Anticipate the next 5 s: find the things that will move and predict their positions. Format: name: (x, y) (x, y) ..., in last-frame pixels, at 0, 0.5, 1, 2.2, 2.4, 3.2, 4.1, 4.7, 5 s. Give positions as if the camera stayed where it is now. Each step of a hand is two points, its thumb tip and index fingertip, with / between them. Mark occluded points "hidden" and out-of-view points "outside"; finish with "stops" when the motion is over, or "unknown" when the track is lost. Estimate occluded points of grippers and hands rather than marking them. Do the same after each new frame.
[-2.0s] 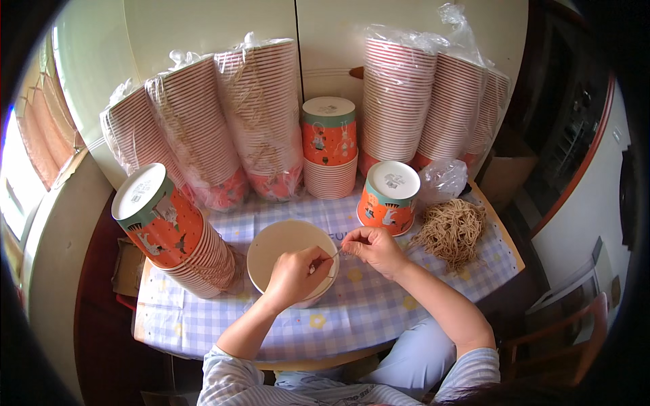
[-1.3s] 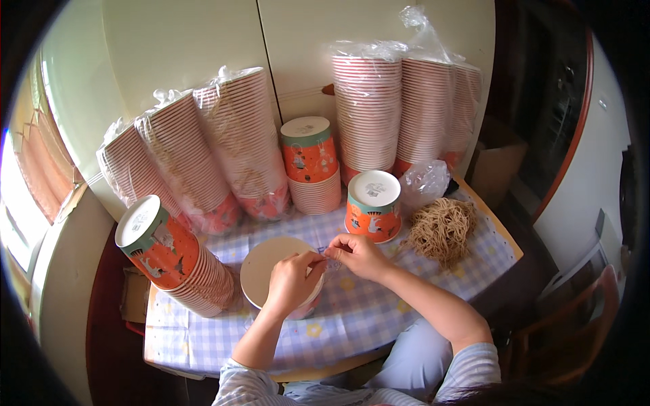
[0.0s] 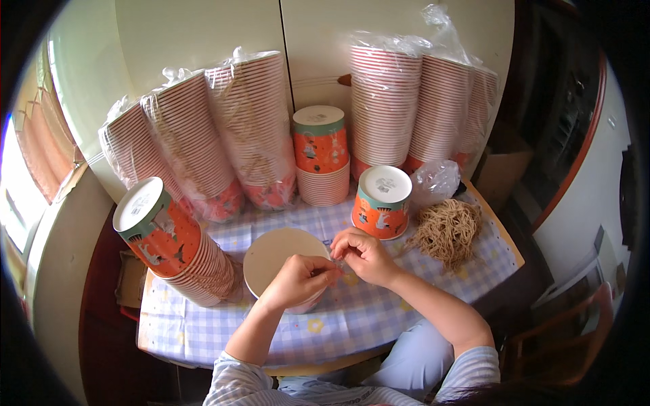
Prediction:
piece of twine: (336, 263) (326, 264) (324, 271) (324, 262) (328, 269) stops
left hand: (335, 275)/(340, 275) (322, 264)/(325, 264) (322, 261)/(320, 261) (320, 264)/(318, 256) (319, 267)/(316, 261) (329, 271)/(324, 269) (325, 269)/(326, 264) (324, 270)/(325, 257) (323, 271)/(327, 252)
right hand: (340, 254)/(337, 256) (328, 271)/(333, 258) (333, 281)/(336, 279) (329, 272)/(329, 259) (331, 267)/(335, 252) stops

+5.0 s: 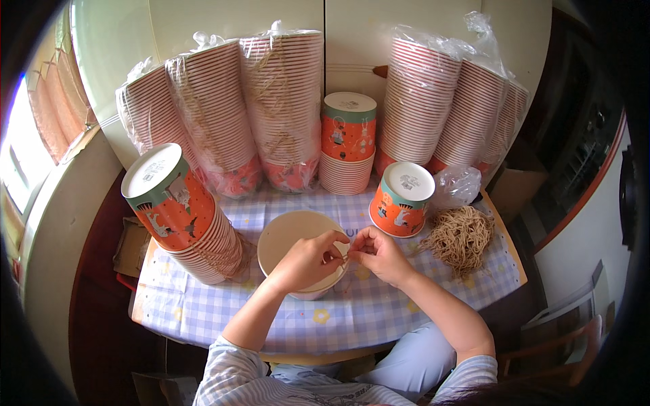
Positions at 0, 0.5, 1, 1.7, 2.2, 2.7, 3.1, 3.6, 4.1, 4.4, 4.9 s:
left hand: (339, 261)/(345, 242) (340, 263)/(347, 237) (342, 261)/(347, 237) (343, 267)/(346, 253) (344, 264)/(342, 260) (343, 262)/(341, 257) stops
right hand: (349, 254)/(354, 244) (349, 257)/(350, 250) (350, 267)/(349, 253) (355, 254)/(354, 251) (355, 253)/(354, 251) (356, 252)/(354, 253) (357, 250)/(355, 251) (356, 254)/(354, 254) (357, 262)/(356, 254) stops

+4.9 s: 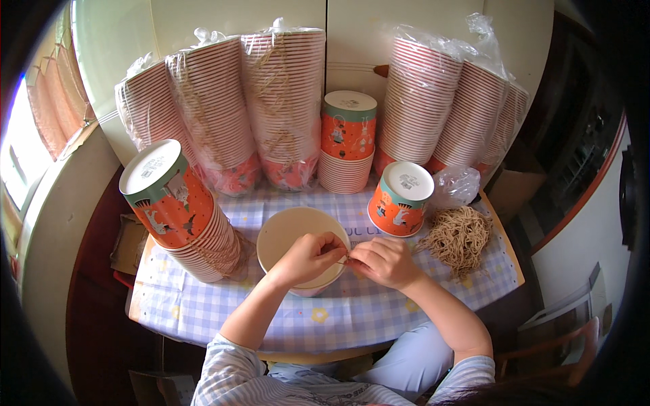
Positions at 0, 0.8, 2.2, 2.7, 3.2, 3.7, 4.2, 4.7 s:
orange paper bucket: (303, 250) (303, 250) (303, 250) (303, 250) (303, 250) (303, 250) (317, 220) (322, 217)
left hand: (343, 252)/(342, 252) (343, 251)/(342, 250) (341, 248)/(340, 244) (336, 243)/(334, 240) (335, 245)/(331, 241) (340, 259)/(332, 244) (313, 254)/(311, 249) (315, 268)/(313, 264)
right hand: (352, 260)/(357, 253) (354, 256)/(357, 253) (353, 254)/(352, 252) (353, 256)/(352, 256) (353, 264)/(351, 262) (358, 255)/(358, 255) (356, 262)/(356, 262) (341, 291)/(342, 291)

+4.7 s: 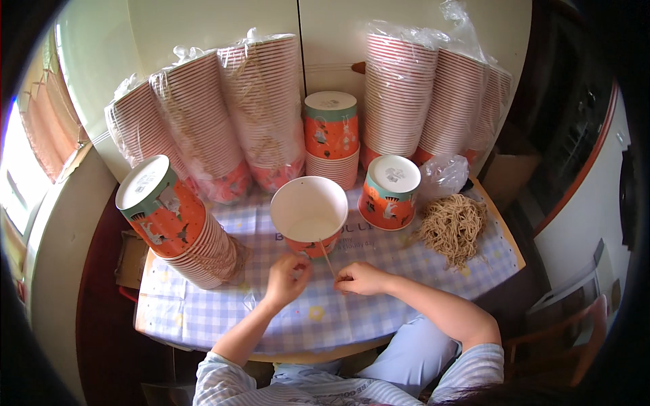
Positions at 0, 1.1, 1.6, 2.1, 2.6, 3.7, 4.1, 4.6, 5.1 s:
piece of twine: (328, 261) (327, 264) (325, 264) (325, 267) (320, 269) (317, 265) (320, 272) (320, 268) (333, 289)
left hand: (309, 268)/(306, 264) (324, 280)/(325, 278) (326, 280)/(326, 278) (322, 280)/(321, 276) (315, 272)/(315, 270) (313, 249)/(315, 252) (315, 244)/(319, 245) (309, 245)/(314, 248) (291, 240)/(295, 231)
right hand: (335, 288)/(337, 288) (328, 293)/(335, 289) (329, 292)/(336, 289) (328, 296)/(336, 294) (327, 307)/(336, 304) (333, 324)/(339, 318) (333, 324)/(339, 317) (331, 330)/(339, 325) (353, 355)/(345, 360)

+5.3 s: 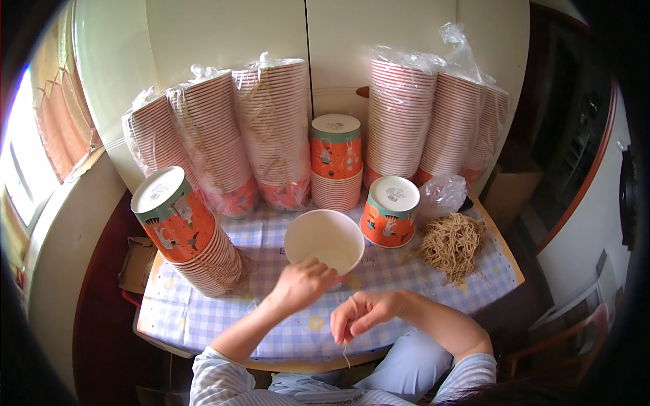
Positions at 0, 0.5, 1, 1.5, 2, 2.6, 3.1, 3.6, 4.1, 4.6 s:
orange paper bucket: (324, 247) (324, 260) (324, 260) (325, 261) (343, 264) (350, 269) (351, 269) (351, 271) stops
piece of twine: (342, 330) (346, 283) (310, 288) (304, 288) (333, 286) (349, 288) (349, 291) (350, 295) (339, 294) (348, 283)
left hand: (328, 283)/(329, 276) (345, 301)/(359, 302) (273, 275)/(272, 270) (274, 251)/(276, 246) (293, 246)/(288, 246) (323, 263)/(320, 264) (326, 261)/(322, 267) (330, 263)/(326, 269) (336, 277)/(334, 277) (336, 280)/(336, 276)
right hand: (355, 333)/(341, 342) (382, 264)/(364, 266) (322, 293)/(318, 278) (280, 285)/(297, 230) (339, 289)/(330, 247) (362, 298)/(355, 248) (363, 300)/(353, 251) (360, 305)/(348, 257) (356, 291)/(341, 275) (348, 287)/(344, 285)

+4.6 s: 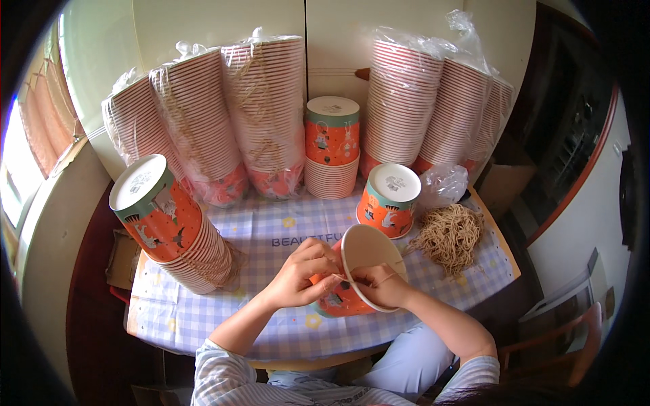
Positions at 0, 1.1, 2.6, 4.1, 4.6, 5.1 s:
orange paper bucket: (357, 272) (363, 273) (374, 273) stops
piece of twine: (350, 280) (345, 273) (337, 264) (336, 268) (337, 270) (339, 272)
left hand: (339, 279)/(339, 274) (323, 283)/(321, 285) (338, 267)/(339, 269) (320, 261)/(319, 236) (328, 271)/(330, 256) (333, 269)/(334, 264)
right hand: (349, 284)/(346, 281) (371, 262)/(370, 264) (334, 250)/(335, 241) (342, 275)/(344, 272) stops

